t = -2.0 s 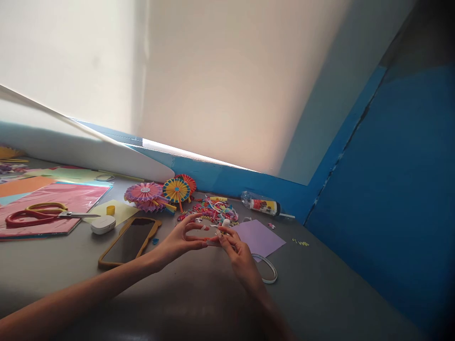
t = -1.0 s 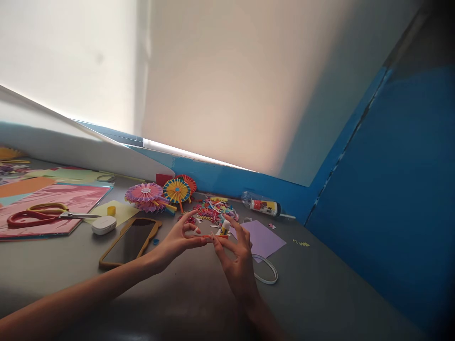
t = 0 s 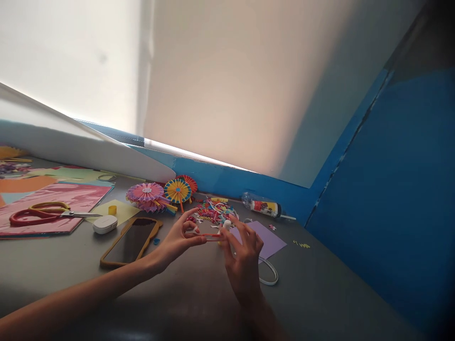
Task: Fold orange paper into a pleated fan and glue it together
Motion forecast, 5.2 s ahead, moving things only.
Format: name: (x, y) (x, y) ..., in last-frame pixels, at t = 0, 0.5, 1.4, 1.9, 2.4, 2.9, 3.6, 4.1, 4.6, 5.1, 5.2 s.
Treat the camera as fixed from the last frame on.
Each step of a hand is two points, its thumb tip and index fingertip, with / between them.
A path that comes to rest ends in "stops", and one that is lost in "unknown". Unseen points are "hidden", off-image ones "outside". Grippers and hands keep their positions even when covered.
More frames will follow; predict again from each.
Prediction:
orange pleated paper: (213, 238) (226, 245) (201, 272) stops
left hand: (208, 237)/(200, 208) (211, 243)/(206, 211) (201, 221)/(207, 214) (201, 222)/(213, 217) (189, 204)/(205, 210) (189, 204)/(212, 214) (190, 206)/(218, 222) (198, 215)/(220, 230) (187, 201)/(205, 214) (179, 194)/(192, 202) (179, 194)/(191, 203)
right hand: (224, 235)/(217, 230) (216, 237)/(224, 222) (219, 238)/(218, 225) (223, 240)/(219, 243) (223, 247)/(219, 247) (232, 233)/(229, 230) (227, 241)/(218, 237) (245, 230)/(239, 236) (249, 212)/(249, 213) (231, 195)/(230, 196) (231, 196)/(229, 197)

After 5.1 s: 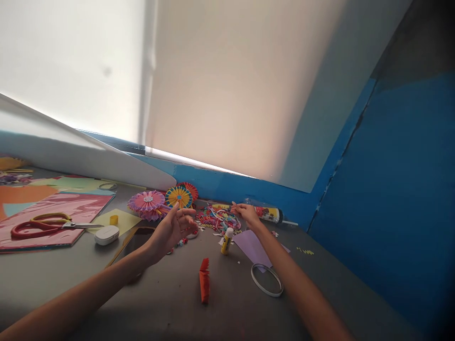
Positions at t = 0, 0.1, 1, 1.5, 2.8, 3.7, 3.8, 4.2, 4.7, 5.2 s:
orange pleated paper: (205, 280) (205, 280) (205, 280) (205, 280) (205, 280) (205, 280) (205, 280) (205, 280) (205, 289) (217, 265)
thin white tape roll: (267, 280) (267, 280) (267, 280) (263, 279) (212, 249) (208, 241) (206, 246) (244, 258) (259, 295) (259, 295)
left hand: (182, 203)/(194, 211) (182, 203)/(194, 212) (185, 207)/(198, 218) (208, 231)/(215, 224) (217, 262)/(218, 259) (203, 246)/(205, 261) (207, 251)/(200, 270) (211, 242)/(214, 237) (209, 293)/(205, 276) (217, 259)/(210, 249)
right hand: (233, 202)/(231, 203) (232, 203)/(231, 204) (236, 197)/(241, 194) (261, 282)/(263, 289) (220, 252)/(221, 231) (248, 226)/(240, 216) (233, 248)/(245, 205) (255, 266)/(245, 235) (226, 283)/(223, 243) (219, 268)/(229, 232)

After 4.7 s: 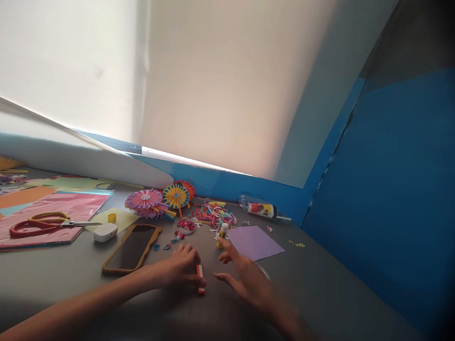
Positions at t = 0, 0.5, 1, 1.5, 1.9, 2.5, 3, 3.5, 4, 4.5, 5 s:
orange pleated paper: (200, 278) (210, 255) (214, 243) (210, 242) (205, 239) (210, 248) (214, 249) (216, 252) (214, 248) (213, 255) (215, 252)
left hand: (205, 283)/(201, 268) (211, 251)/(205, 243) (210, 244)/(213, 241) (206, 240)/(211, 241) (208, 242)/(211, 237) (214, 257)/(216, 245) (214, 259)/(216, 252) (215, 257)/(216, 255) (215, 254)/(213, 256) (218, 260)/(218, 257) (219, 253)/(217, 257)
right hand: (220, 273)/(218, 237) (213, 258)/(223, 226) (226, 243)/(233, 219) (228, 251)/(223, 237) (220, 236)/(219, 238) (219, 243)/(217, 249) (223, 258)/(225, 242) (228, 253)/(230, 237) (225, 245)/(222, 251) (218, 249)/(217, 253) (216, 248)/(215, 252)

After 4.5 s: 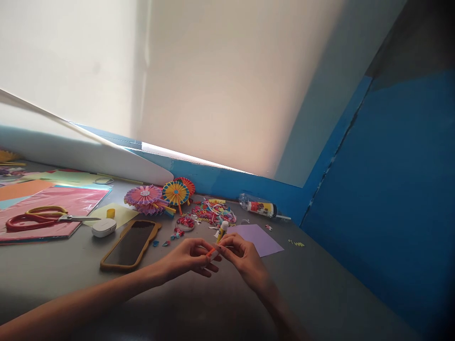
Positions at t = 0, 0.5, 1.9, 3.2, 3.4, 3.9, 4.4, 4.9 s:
orange pleated paper: (213, 252) (216, 248) (212, 247) (222, 255) (220, 259) (272, 262) (284, 271) (284, 271)
purple paper sheet: (259, 240) (259, 240) (259, 240) (259, 240) (259, 240) (259, 240) (249, 231) (240, 197)
left hand: (218, 258)/(218, 254) (219, 250)/(217, 254) (215, 246)/(214, 249) (215, 252)/(216, 257) (215, 258)/(210, 256) (207, 236)/(208, 232) (206, 233)/(209, 232) (210, 240)/(212, 213)
right hand: (218, 246)/(217, 251) (217, 246)/(215, 249) (222, 234)/(228, 227) (226, 240)/(228, 234) (215, 249)/(222, 237) (264, 238)/(265, 237) (253, 237)/(248, 216) (242, 212)/(247, 188)

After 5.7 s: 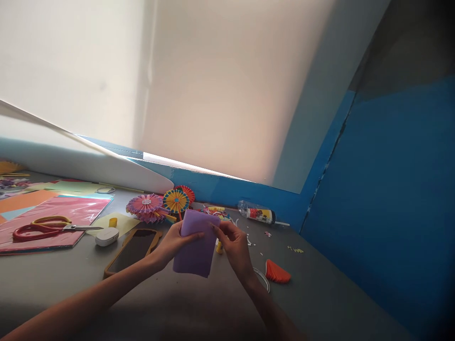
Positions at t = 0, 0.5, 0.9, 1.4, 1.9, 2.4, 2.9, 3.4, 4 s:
purple paper sheet: (196, 243) (200, 247) (202, 252) (208, 254) (212, 249) (216, 245) (224, 235) (225, 252) (222, 251)
left hand: (204, 233)/(202, 228) (200, 223)/(201, 230) (198, 220)/(201, 228) (195, 220)/(193, 232) (201, 231)/(195, 243) (203, 237)/(191, 248) (203, 237)/(198, 249) (198, 242)/(200, 250) (204, 242)/(200, 249)
right hand: (213, 227)/(212, 226) (217, 228)/(214, 231) (217, 228)/(218, 234) (221, 226)/(223, 234) (226, 224)/(226, 231) (230, 223)/(230, 229) (239, 219)/(236, 227) (208, 240)/(199, 241) (266, 228)/(249, 218)

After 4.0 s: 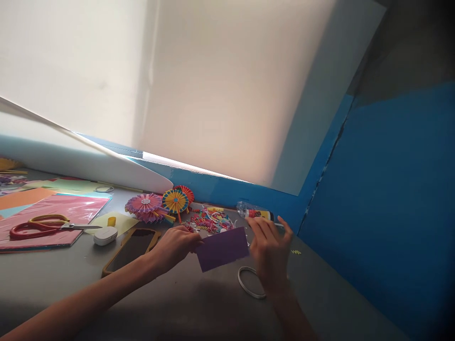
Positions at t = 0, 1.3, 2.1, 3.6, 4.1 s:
purple paper sheet: (223, 249) (200, 259) (198, 297) stops
left hand: (203, 241)/(198, 249) (202, 236)/(202, 240) (204, 252)/(199, 261) (201, 248)/(192, 256) (202, 240)/(195, 250)
right hand: (264, 229)/(248, 218) (198, 281)/(210, 224) (225, 228)/(212, 250) (204, 248)/(201, 252) (205, 241)/(204, 245)

